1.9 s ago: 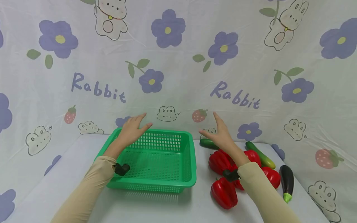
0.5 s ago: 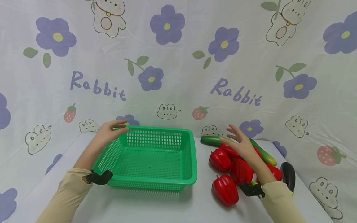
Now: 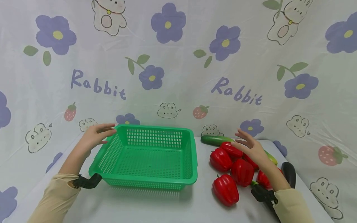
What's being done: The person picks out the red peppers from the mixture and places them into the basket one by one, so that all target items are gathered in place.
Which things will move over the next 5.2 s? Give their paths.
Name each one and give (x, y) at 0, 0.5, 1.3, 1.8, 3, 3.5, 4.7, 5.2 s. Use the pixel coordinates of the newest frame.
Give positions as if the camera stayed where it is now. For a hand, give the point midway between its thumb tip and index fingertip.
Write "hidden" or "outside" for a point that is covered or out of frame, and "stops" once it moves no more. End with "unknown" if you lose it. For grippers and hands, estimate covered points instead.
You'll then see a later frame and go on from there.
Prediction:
left hand: (124, 126) (114, 131) (109, 138) (110, 143) (111, 147) stops
right hand: (234, 134) (245, 140) (263, 150) (266, 156) (268, 162) (266, 164) stops

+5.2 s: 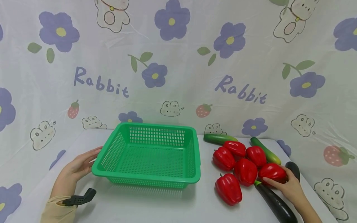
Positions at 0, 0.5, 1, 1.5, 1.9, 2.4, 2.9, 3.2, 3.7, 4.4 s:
red bell pepper: (273, 174) (275, 171) (276, 165) (269, 157) (259, 152) (247, 147) (236, 142) (230, 139) (220, 134) (210, 131)
right hand: (268, 165) (271, 163) (272, 158) (265, 151) (256, 146) (245, 141) (235, 137) (230, 134) (221, 131) (211, 128)

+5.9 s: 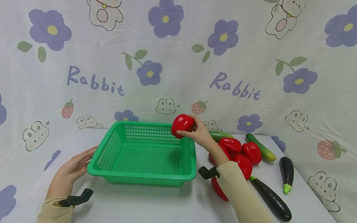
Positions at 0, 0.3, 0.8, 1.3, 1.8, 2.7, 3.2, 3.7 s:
red bell pepper: (182, 126) (180, 127) (177, 128) (174, 131) (172, 134) (169, 138) (170, 141) (170, 143)
right hand: (185, 123) (182, 124) (180, 124) (178, 127) (176, 129) (173, 133) (172, 135) (172, 137)

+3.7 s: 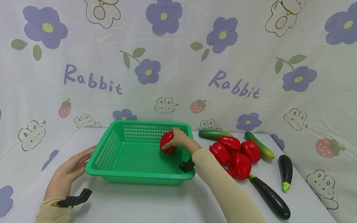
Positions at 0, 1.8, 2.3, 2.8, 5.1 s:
right hand: (171, 136) (173, 139) (174, 138) (173, 135) (196, 127)

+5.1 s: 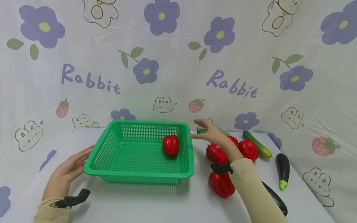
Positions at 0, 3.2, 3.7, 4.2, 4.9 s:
right hand: (194, 127) (243, 141) (244, 143) stops

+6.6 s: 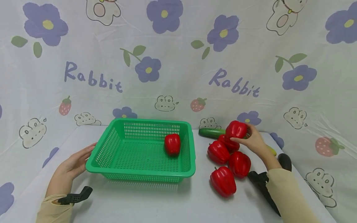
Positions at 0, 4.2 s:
red bell pepper: (237, 131) (162, 124)
right hand: (236, 129) (166, 122)

